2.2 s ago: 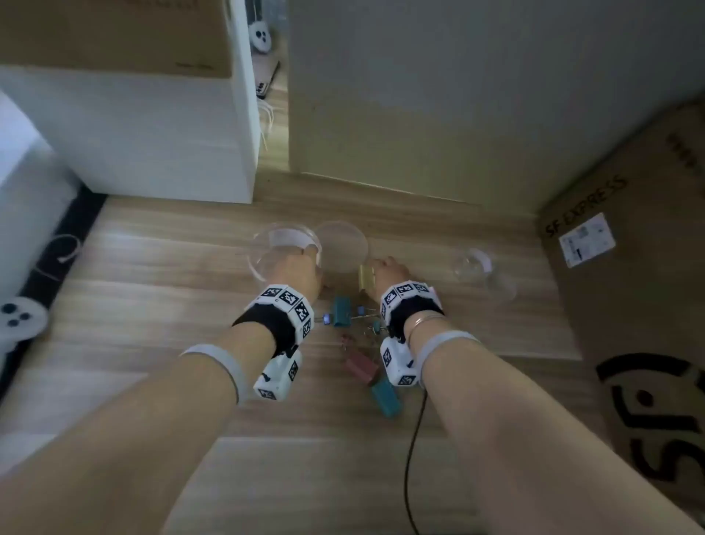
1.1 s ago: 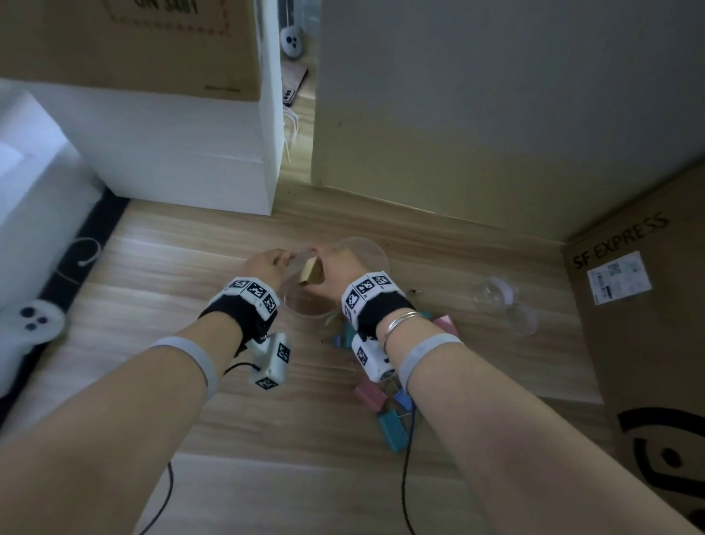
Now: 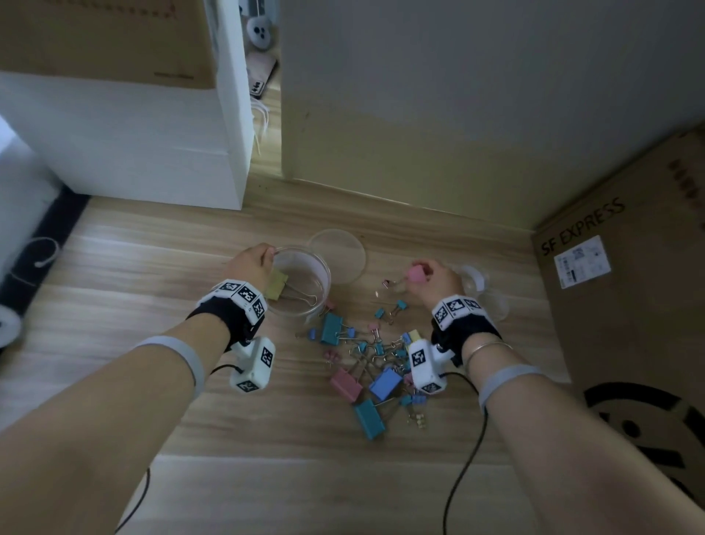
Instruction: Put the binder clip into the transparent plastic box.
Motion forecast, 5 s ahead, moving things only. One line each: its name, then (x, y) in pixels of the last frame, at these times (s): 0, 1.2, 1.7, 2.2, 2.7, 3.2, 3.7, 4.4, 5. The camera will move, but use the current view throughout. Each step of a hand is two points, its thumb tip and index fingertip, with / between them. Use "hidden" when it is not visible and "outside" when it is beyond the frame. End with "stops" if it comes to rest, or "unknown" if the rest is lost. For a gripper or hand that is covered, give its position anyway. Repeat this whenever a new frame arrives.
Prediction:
large transparent plastic box: (297, 282) (302, 286) (300, 285) (301, 285) (301, 287) (309, 291) stops
large pink binder clip: (416, 274) (313, 288) stops
large teal binder clip: (332, 329) (338, 321) (358, 263) (374, 265) (297, 239) (288, 291) stops
large blue binder clip: (384, 384) (384, 384) (384, 384) (384, 384) (384, 384) (384, 384) (384, 384) (393, 333) (319, 292)
large yellow binder clip: (414, 336) (414, 336) (414, 336) hidden hidden hidden (418, 347) (446, 322) (402, 295)
left hand: (271, 248)/(276, 254) (274, 250)/(277, 255) (274, 250)/(276, 255) (275, 251)/(281, 243) (273, 249)/(281, 247) (280, 262)/(292, 244) (386, 372)/(381, 355) (388, 330)/(394, 312) (321, 287)/(323, 275)
right hand: (402, 283)/(412, 265) (332, 336)/(340, 308) (352, 272)/(360, 258) (369, 262)/(377, 264) (290, 249)/(306, 231) (341, 269)/(341, 261) (416, 366)/(409, 325) (436, 324)/(447, 318) (394, 292)/(401, 280)

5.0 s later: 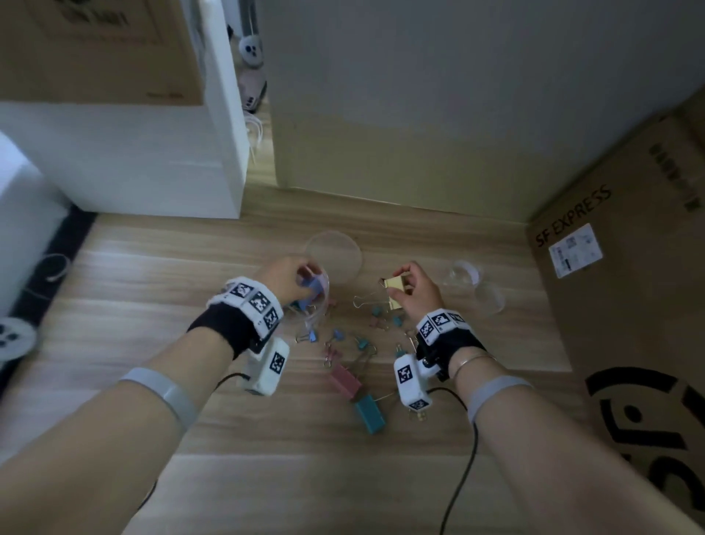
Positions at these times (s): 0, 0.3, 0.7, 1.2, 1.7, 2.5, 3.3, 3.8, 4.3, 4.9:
large transparent plastic box: (307, 293) (307, 293) (289, 291) (300, 296) (287, 297) (287, 297) (283, 296) (287, 295) (301, 327) (316, 340)
large blue binder clip: (312, 290) (293, 315) stops
large yellow binder clip: (394, 290) (369, 265) (294, 261) (298, 295) stops
large dusky pink binder clip: (345, 381) (345, 381) (345, 381) (345, 381) (343, 342) (340, 296) (297, 326) stops
large pink binder clip: (428, 372) (428, 372) hidden hidden hidden (409, 321) (309, 286) (307, 307) (327, 313) (327, 313)
large teal binder clip: (369, 414) (369, 414) (369, 414) (369, 414) (369, 414) (369, 414) (369, 414) (369, 414) (370, 416) (358, 371)
left hand: (315, 286)/(317, 275) (305, 294)/(313, 285) (265, 276)/(269, 262) (287, 274)/(295, 246) (359, 374)/(358, 343) (353, 295)/(352, 262) (251, 262)/(254, 250) (260, 272)/(265, 269) (276, 298)/(274, 296) (286, 308)/(286, 305)
right hand: (387, 288)/(394, 277) (365, 267)/(379, 248) (297, 268)/(304, 251) (339, 270)/(334, 266) (410, 374)/(426, 351) (394, 336)/(397, 310) (293, 290)/(294, 272) (294, 306)/(306, 303) (358, 405)/(351, 379) (370, 372)/(369, 364)

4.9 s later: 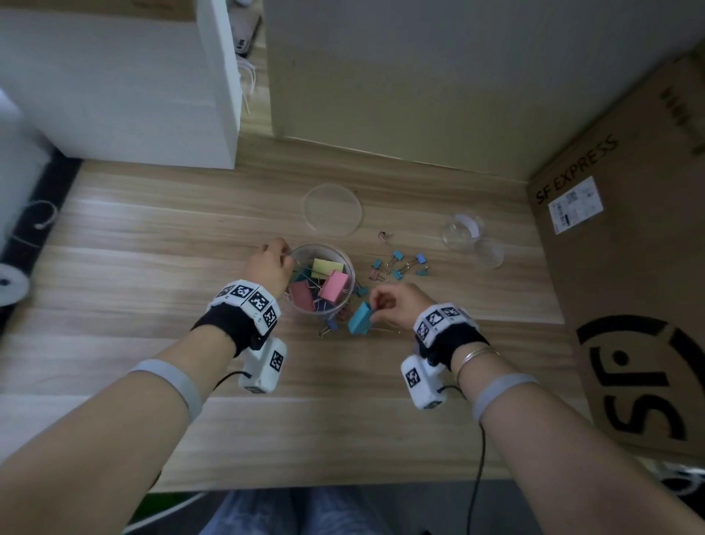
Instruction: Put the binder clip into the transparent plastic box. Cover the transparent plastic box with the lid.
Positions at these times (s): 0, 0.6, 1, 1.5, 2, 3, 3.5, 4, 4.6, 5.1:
large transparent plastic box: (319, 281) (304, 266) (303, 252) (300, 233) (302, 229) (302, 242) (292, 244) (290, 240) (303, 238) (338, 161)
large transparent lid: (332, 210) (332, 210) (332, 210) (332, 209) (323, 200) (300, 200) (291, 233) (294, 230) (303, 236) (338, 156)
large pink binder clip: (334, 286) (334, 286) (334, 286) (334, 286) (334, 286) (334, 286) hidden hidden (326, 256) (355, 175)
large teal binder clip: (359, 319) (295, 249) (294, 238) (287, 228) (287, 228) (287, 228) (287, 228) (287, 228) (294, 225) (327, 148)
left hand: (287, 255)/(287, 253) (273, 241)/(278, 243) (273, 231)/(278, 231) (267, 216)/(273, 215) (270, 214)/(273, 210) (258, 238)/(265, 214) (307, 285)/(267, 225) (307, 281)/(275, 226) (314, 281)/(290, 227) (340, 185)/(326, 143)
right hand: (371, 319)/(371, 311) (305, 248)/(304, 237) (302, 239)/(303, 229) (355, 205)/(364, 202) (333, 216)/(335, 183) (315, 240)/(283, 170) (312, 274)/(268, 215) (270, 262)/(282, 198) (301, 233)/(317, 189) (360, 167)/(363, 161)

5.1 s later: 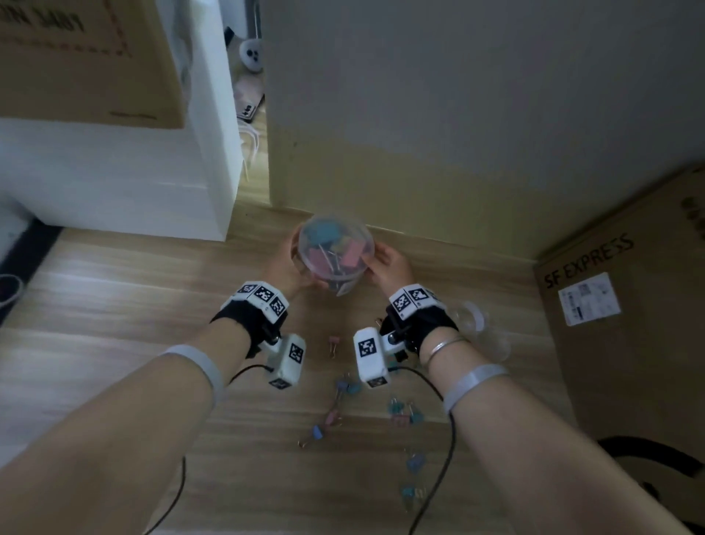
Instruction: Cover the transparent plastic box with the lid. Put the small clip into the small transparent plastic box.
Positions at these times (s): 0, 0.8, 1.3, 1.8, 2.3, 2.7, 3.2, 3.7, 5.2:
large transparent lid: (334, 246) (344, 235) stops
small transparent plastic box: (468, 318) (468, 318) (468, 318) (468, 318) (448, 316) (379, 329) stops
bunch of small colorful clips: (369, 405) (369, 405) (383, 386) (390, 401) (390, 401) (390, 401) (379, 401) (386, 398) (380, 333)
left hand: (334, 280)/(322, 230) (327, 278)/(307, 247) (356, 355)/(358, 333) (384, 365)/(391, 355) (375, 347)/(382, 335) (328, 346)/(339, 354) (362, 426)/(360, 377) (358, 391)/(360, 376) (385, 329)/(391, 316)
right hand: (358, 256)/(361, 246) (374, 253)/(372, 251) (393, 353)/(382, 352) (433, 369)/(424, 361) (433, 328)/(464, 300) (367, 356)/(388, 304) (376, 428)/(377, 377) (387, 405)/(383, 393) (418, 388)/(411, 392)

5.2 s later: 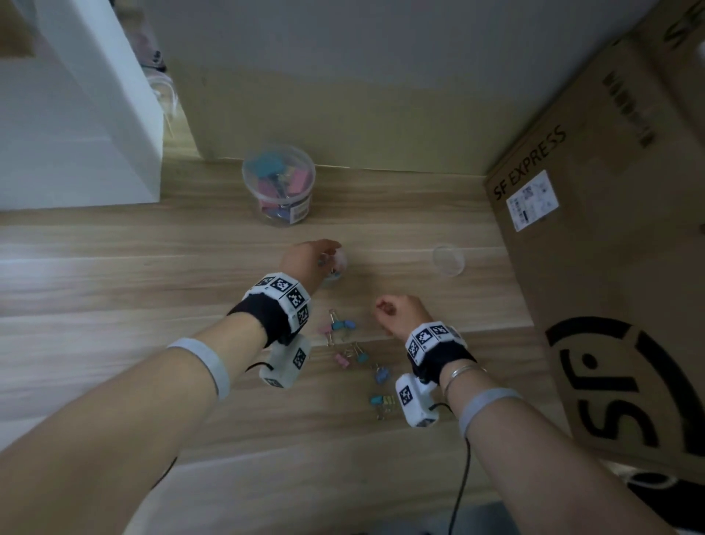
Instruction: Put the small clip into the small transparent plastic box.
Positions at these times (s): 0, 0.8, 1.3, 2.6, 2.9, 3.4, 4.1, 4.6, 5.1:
small transparent plastic box: (335, 263) (335, 263) (335, 263) (328, 263) (318, 273) (289, 289) (286, 292) (286, 298) (287, 304)
bunch of small colorful clips: (332, 265) (326, 265) (326, 265) (327, 265) (317, 274) (289, 290) (286, 294) (287, 299) (287, 305)
small teal binder clip: (377, 400) (377, 400) (377, 400) (377, 400) (377, 400) (377, 400) (377, 400) (377, 400) (326, 387)
left hand: (333, 258)/(338, 246) (326, 364)/(323, 312) (324, 336)/(334, 315) (337, 286)/(325, 233) (318, 298)/(310, 250) (289, 316)/(280, 267) (288, 321)/(277, 272) (289, 328)/(279, 277) (286, 335)/(279, 284)
right hand: (375, 309)/(369, 314) (352, 370)/(354, 330) (353, 354)/(345, 332) (361, 333)/(352, 321) (344, 277)/(339, 269) (320, 333)/(327, 300) (321, 334)/(315, 328) (310, 340)/(310, 329) (322, 396)/(321, 369)

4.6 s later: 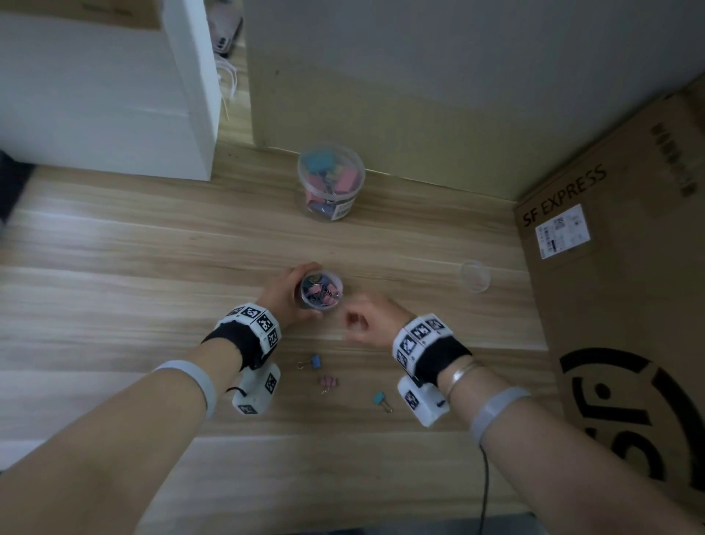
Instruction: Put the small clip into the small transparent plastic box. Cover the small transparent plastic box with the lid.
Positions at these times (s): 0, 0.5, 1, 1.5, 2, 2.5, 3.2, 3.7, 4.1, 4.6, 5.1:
small transparent plastic box: (321, 290) (320, 296) (318, 297) (319, 297) (312, 297) (307, 292) (343, 295) (373, 287) (378, 281) (370, 280) (367, 279)
small transparent lid: (475, 276) (475, 276) (475, 276) (475, 276) (475, 276) (475, 276) (475, 276) (470, 275) (419, 269) (377, 273) (373, 273)
bunch of small colorful clips: (321, 291) (320, 297) (318, 298) (319, 298) (313, 296) (308, 293) (343, 296) (373, 288) (378, 282) (371, 281) (369, 280)
small teal binder clip: (380, 398) (349, 381) (352, 362) (354, 343) hidden hidden hidden hidden hidden hidden hidden
left hand: (322, 319)/(317, 269) (318, 326)/(316, 276) (315, 328)/(313, 277) (316, 328)/(314, 276) (315, 328)/(310, 275) (305, 323)/(303, 273) (341, 323)/(340, 273) (375, 311)/(371, 266) (380, 304)/(374, 260) (379, 303)/(365, 265) (383, 301)/(370, 273)
right hand: (343, 333)/(345, 322) (346, 389)/(346, 363) (331, 376)/(318, 367) (351, 348)/(344, 348) (324, 299)/(317, 293) (317, 362)/(315, 353) (397, 281)/(401, 271) (455, 287)/(481, 255) (414, 290)/(414, 235) (378, 296)/(369, 250) (371, 291)/(375, 259)

